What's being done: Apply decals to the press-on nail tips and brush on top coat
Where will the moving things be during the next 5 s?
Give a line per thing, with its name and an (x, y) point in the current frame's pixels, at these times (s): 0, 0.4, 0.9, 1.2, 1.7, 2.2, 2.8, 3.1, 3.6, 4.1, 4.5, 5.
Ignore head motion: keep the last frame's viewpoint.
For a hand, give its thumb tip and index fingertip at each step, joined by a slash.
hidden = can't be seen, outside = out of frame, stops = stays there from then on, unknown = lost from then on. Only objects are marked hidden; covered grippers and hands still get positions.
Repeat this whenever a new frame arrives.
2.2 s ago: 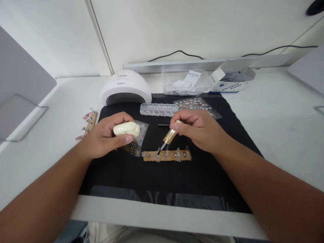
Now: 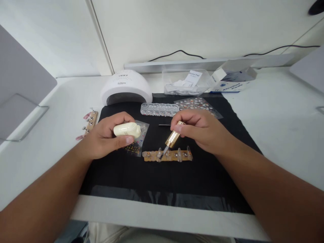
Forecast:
cream top coat bottle: (127, 130) (127, 130) (129, 132) (132, 133) (132, 132) (134, 134) (131, 132) (127, 127) (128, 129) stops
gold brush cap: (174, 136) (175, 133) (179, 122) (185, 114) (181, 116) (164, 130) (185, 115) (177, 133) (172, 140) (173, 141) (174, 138) (175, 136)
left hand: (137, 137)/(133, 132) (136, 137)/(133, 132) (138, 140)/(135, 134) (140, 141)/(138, 134) (141, 141)/(139, 135) (142, 144)/(140, 137) (140, 140)/(137, 134) (136, 135)/(133, 130) (138, 137)/(133, 133) stops
right hand: (170, 125)/(173, 131) (171, 124)/(175, 131) (176, 112)/(178, 118) (192, 103)/(186, 107) (186, 107)/(181, 109) (164, 131)/(161, 128) (184, 106)/(185, 109) (173, 126)/(175, 129) (170, 133)/(171, 139) (171, 134)/(171, 138) (172, 132)/(172, 136) (174, 131)/(173, 134)

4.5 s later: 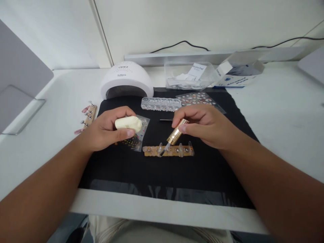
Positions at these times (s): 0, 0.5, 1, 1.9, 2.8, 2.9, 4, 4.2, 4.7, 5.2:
cream top coat bottle: (129, 124) (128, 124) (129, 124) (132, 126) (135, 129) (135, 127) (129, 124) stops
gold brush cap: (177, 133) (178, 130) (177, 131) (189, 112) (179, 119) (188, 114) (179, 130) (181, 127) stops
left hand: (138, 131)/(134, 127) (137, 131)/(134, 127) (138, 131)/(134, 126) (141, 134)/(138, 130) (145, 139)/(141, 132) (144, 137)/(139, 132) (139, 131)/(134, 127) stops
right hand: (175, 126)/(175, 131) (177, 125)/(176, 129) (173, 125)/(175, 128) (189, 109)/(190, 104) (180, 118)/(178, 114) (187, 112)/(188, 108) (182, 126)/(179, 128) (182, 123)/(181, 126) stops

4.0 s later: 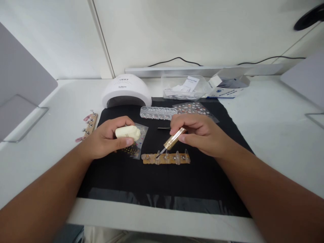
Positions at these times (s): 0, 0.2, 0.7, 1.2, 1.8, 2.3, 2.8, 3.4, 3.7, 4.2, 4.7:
cream top coat bottle: (128, 132) (128, 132) (128, 133) (128, 133) (130, 134) (133, 136) (135, 138) (132, 137) stops
gold brush cap: (174, 138) (176, 135) (175, 133) (175, 134) (179, 126) (179, 121) (162, 134) (182, 122) (174, 138) (173, 140) (172, 140)
left hand: (137, 139)/(133, 135) (136, 139)/(132, 136) (136, 140)/(133, 136) (137, 139)/(133, 136) (137, 142)/(134, 138) (140, 144)/(137, 139) (143, 147)/(139, 140) (139, 145)/(136, 140) stops
right hand: (176, 135)/(174, 136) (177, 132)/(175, 135) (178, 130)/(176, 133) (178, 131)/(176, 133) (181, 126)/(180, 123) (181, 121)/(181, 117) (165, 134)/(161, 132) (178, 116)/(180, 118) (171, 132)/(171, 133) (171, 134)/(170, 136) (171, 133)/(170, 136)

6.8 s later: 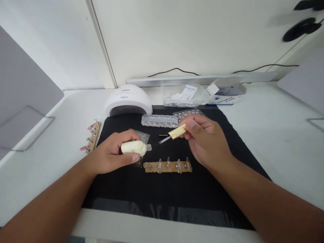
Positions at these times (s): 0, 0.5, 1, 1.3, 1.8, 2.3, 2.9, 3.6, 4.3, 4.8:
cream top coat bottle: (135, 147) (135, 146) (137, 148) (139, 151) (134, 150) (133, 149) (134, 149) (136, 152) (140, 153) (144, 156)
gold brush cap: (180, 130) (174, 134) (166, 142) (179, 141) (194, 146) (189, 151) (190, 151) (193, 145) (187, 145) (180, 149)
left hand: (143, 156)/(139, 151) (144, 155)/(140, 150) (146, 158)/(142, 151) (147, 160)/(144, 153) (142, 157)/(140, 152) (141, 156)/(140, 151) (143, 157)/(141, 151) (142, 159)/(141, 153) (147, 161)/(144, 155) (151, 164)/(148, 157)
right hand: (182, 116)/(183, 132) (172, 125)/(173, 135) (163, 140)/(163, 141) (176, 139)/(177, 140) (189, 141)/(193, 143) (188, 148)/(187, 150) (189, 149)/(190, 151) (191, 145)/(192, 142) (185, 145)/(184, 140) (179, 150)/(176, 146)

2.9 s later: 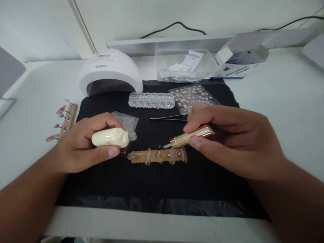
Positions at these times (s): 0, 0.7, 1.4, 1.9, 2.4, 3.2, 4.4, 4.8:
cream top coat bottle: (111, 138) (116, 140) (121, 142) (126, 145) (118, 142) (116, 140) (116, 141) (118, 142)
gold brush cap: (190, 137) (195, 130) (187, 130) (175, 136) (190, 122) (189, 131) (188, 125) (193, 122)
left hand: (123, 147)/(122, 139) (123, 149)/(123, 141) (129, 152)/(126, 144) (135, 156)/(132, 147) (126, 151)/(125, 143) (123, 148)/(123, 143) (123, 150)/(125, 141) (126, 150)/(126, 143)
right hand: (188, 135)/(189, 138) (192, 130)/(196, 125) (182, 130)/(183, 124) (173, 137)/(170, 132) (184, 119)/(185, 117) (182, 121)/(191, 131) (178, 113)/(195, 128) (189, 109)/(190, 122)

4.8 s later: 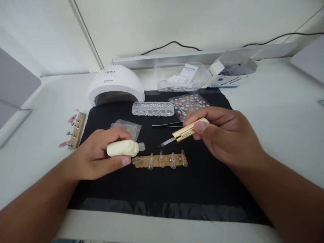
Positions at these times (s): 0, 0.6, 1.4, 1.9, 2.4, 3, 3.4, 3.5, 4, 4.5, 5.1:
cream top coat bottle: (124, 148) (128, 149) (142, 156) (141, 154) (141, 155) (138, 155) (131, 153) (129, 151) (122, 141) stops
gold brush cap: (189, 130) (181, 135) (186, 146) (183, 143) (186, 142) (200, 136) (211, 123) (211, 123) (180, 139) (182, 142) (179, 144)
left hand: (131, 156)/(131, 149) (135, 158)/(134, 151) (152, 166)/(148, 153) (150, 165)/(148, 155) (150, 164)/(149, 152) (147, 162)/(145, 152) (140, 159)/(139, 149) (137, 157)/(137, 148) (131, 147)/(129, 140) stops
right hand: (184, 119)/(187, 129) (175, 131)/(178, 132) (178, 148)/(178, 140) (182, 140)/(172, 137) (187, 143)/(176, 137) (204, 134)/(194, 125) (222, 115)/(204, 118) (219, 113)/(203, 117) (171, 133)/(176, 138) (173, 136)/(176, 142) (171, 138)/(174, 144)

